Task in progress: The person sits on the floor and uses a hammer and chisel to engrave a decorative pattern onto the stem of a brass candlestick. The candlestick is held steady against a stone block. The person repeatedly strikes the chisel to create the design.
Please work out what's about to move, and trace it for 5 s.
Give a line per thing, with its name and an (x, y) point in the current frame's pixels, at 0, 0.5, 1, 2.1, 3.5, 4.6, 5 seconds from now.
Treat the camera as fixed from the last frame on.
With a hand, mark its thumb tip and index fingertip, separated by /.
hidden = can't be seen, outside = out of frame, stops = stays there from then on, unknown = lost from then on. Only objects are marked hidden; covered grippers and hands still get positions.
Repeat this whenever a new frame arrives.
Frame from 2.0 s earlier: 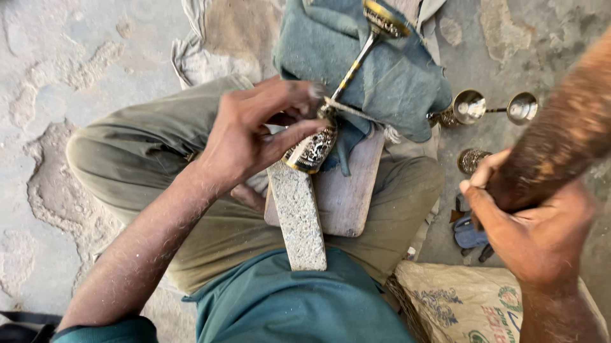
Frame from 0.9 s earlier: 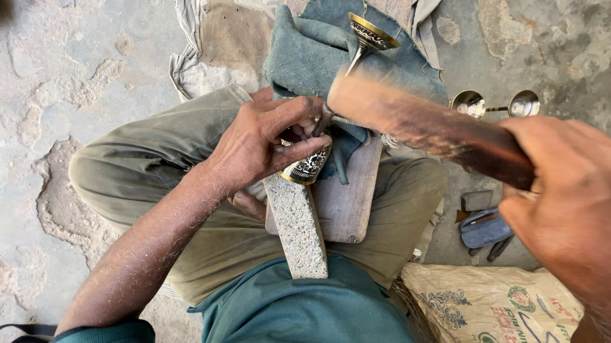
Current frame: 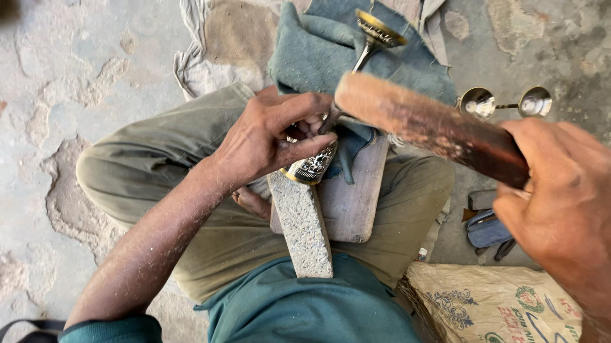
wooden mallet stick: (432, 129) (446, 106) (562, 103) (443, 212) (413, 178) (409, 211) (421, 227)
engraved brass goblet-shaped candlestick: (341, 100) (341, 100) (341, 100) (333, 104) (348, 114) (349, 110) (354, 113)
left hand: (332, 144)/(331, 116) (331, 145)/(335, 111) (332, 147)/(332, 114) (304, 166)/(287, 127) (333, 184)/(305, 135) (332, 188)/(300, 136) (173, 167)/(204, 151)
right hand: (487, 171)/(497, 132) (489, 159)/(502, 135) (477, 157)/(496, 148) (365, 205)/(380, 202) (357, 206)/(366, 204) (360, 235)/(365, 227) (393, 240)/(401, 236)

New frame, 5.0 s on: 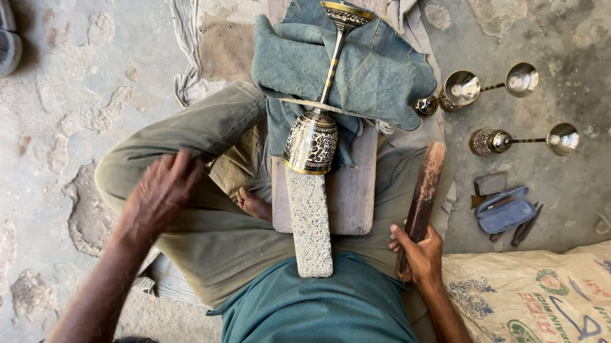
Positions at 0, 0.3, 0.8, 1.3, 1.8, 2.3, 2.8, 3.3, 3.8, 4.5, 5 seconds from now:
wooden mallet stick: (421, 210) (420, 208) (523, 179) (409, 60) (337, 47) (372, 75) (398, 10) (328, 40) (372, 33) (367, 38) (432, 22)
small steel chisel: hidden (271, 123) (300, 108) (290, 108) (290, 111) (290, 114) (289, 108) (289, 111) (294, 112) (289, 119) (249, 105)
left hand: (170, 173)/(198, 156) (272, 143)/(274, 125) (309, 139)/(301, 100) (307, 131)/(286, 95) (308, 135)/(291, 107) (310, 131)/(288, 102) (309, 129)/(286, 102) (309, 128)/(287, 104) (312, 130)/(291, 101) (311, 132)/(289, 110) (280, 112)/(262, 100)
right hand: (395, 226)/(403, 222) (393, 223)/(402, 217) (427, 225)/(448, 194) (509, 107)/(488, 58) (434, 85)/(418, 43) (483, 77)/(450, 22) (449, 73)/(410, 17) (443, 89)/(430, 31) (462, 89)/(443, 45) (454, 99)/(443, 48) (474, 78)/(488, 56)

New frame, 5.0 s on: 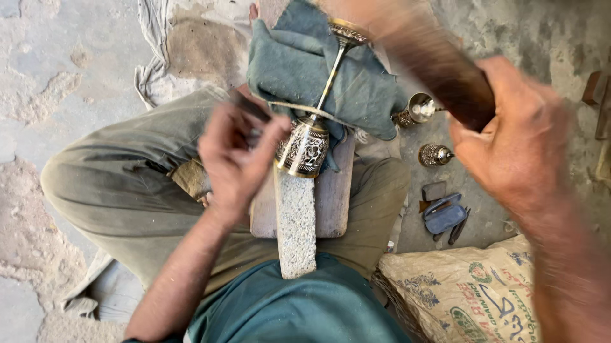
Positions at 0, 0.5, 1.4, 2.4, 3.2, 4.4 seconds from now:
wooden mallet stick: (425, 52) (436, 92) (455, 153) (439, 213) (447, 227) (393, 209)
small steel chisel: (252, 108) (238, 33) (233, 41) (344, 172) (344, 165) (338, 171)
left hand: (283, 117)/(265, 104) (260, 41)/(257, 41) (228, 50)/(230, 38) (331, 186)/(363, 162) (335, 186)/(352, 164) (327, 185)/(354, 161)
right hand: (455, 103)/(468, 87) (368, 125)/(388, 116) (373, 173)/(389, 157) (379, 250)/(398, 228) (378, 244)/(399, 231) (392, 241)/(411, 226)

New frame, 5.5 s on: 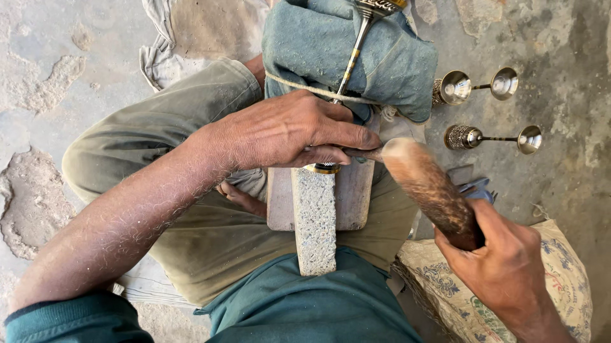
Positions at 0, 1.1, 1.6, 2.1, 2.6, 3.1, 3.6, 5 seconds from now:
wooden mallet stick: (434, 193) (425, 139) (534, 125) (430, 121) (444, 112) (462, 108) (439, 127) (442, 110)
small steel chisel: (361, 152) (333, 133) (333, 106) (338, 107) (337, 108) (341, 106) (342, 108) (333, 104)
left hand: (347, 168)/(379, 143) (332, 152)/(345, 116) (337, 134)/(324, 109) (339, 132)/(336, 103) (335, 131)/(338, 94) (337, 130)/(343, 95) (338, 130)/(344, 96) (339, 125)/(321, 111)
right hand: (435, 226)/(459, 210) (480, 169)/(489, 151) (463, 177)/(485, 167) (477, 173)/(487, 112) (475, 170)/(488, 115) (474, 171)/(495, 111) (472, 172)/(482, 125) (495, 165)/(504, 102)

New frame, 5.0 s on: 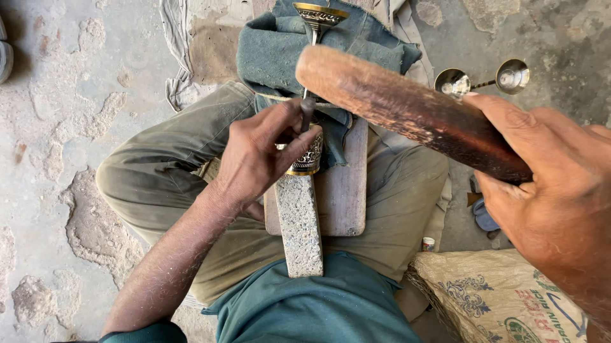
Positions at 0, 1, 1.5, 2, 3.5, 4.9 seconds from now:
wooden mallet stick: (413, 112) (389, 84) (402, 120) (397, 101) (483, 160) (461, 158)
small steel chisel: (305, 115) (296, 117) (302, 120) (302, 114) (294, 123) (324, 145)
left hand: (314, 135)/(293, 124) (310, 134)/(298, 111) (311, 132)/(297, 114) (312, 133)/(303, 109) (299, 152)/(293, 123) (320, 167)/(336, 136)
right hand: (481, 168)/(475, 99) (453, 149)/(452, 87) (458, 146)/(454, 85) (459, 144)/(453, 84) (374, 193)/(402, 175) (440, 205)/(448, 179)

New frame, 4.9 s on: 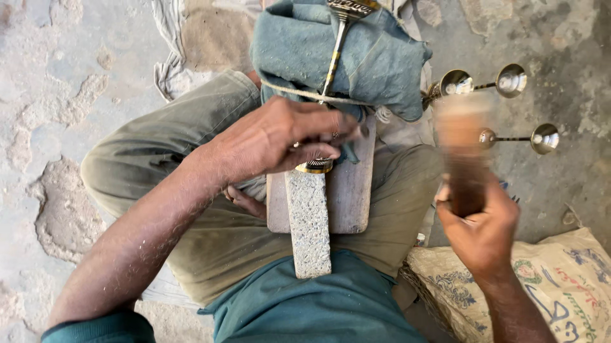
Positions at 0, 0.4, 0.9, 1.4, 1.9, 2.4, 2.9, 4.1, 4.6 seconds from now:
wooden mallet stick: (466, 152) (493, 143) (424, 153) (433, 140) (512, 108) (513, 105) (446, 135) (559, 86) (435, 109)
small steel chisel: (346, 134) (345, 134) (341, 135) (336, 132) (335, 130) (332, 130) (328, 134) (328, 118) (330, 116)
left hand: (340, 157)/(358, 126) (333, 155)/(352, 119) (330, 156)/(347, 122) (326, 156)/(343, 118) (324, 155)/(340, 118) (321, 155)/(337, 117) (323, 153)/(336, 118) (327, 138)/(321, 115) (328, 141)/(329, 108)
right hand: (443, 197)/(453, 173) (461, 186)/(476, 164) (463, 187)/(466, 163) (478, 184)/(482, 158) (472, 167)/(481, 146) (476, 164)/(488, 142) (484, 164)/(492, 137) (484, 154)/(504, 125) (494, 165)/(494, 123)

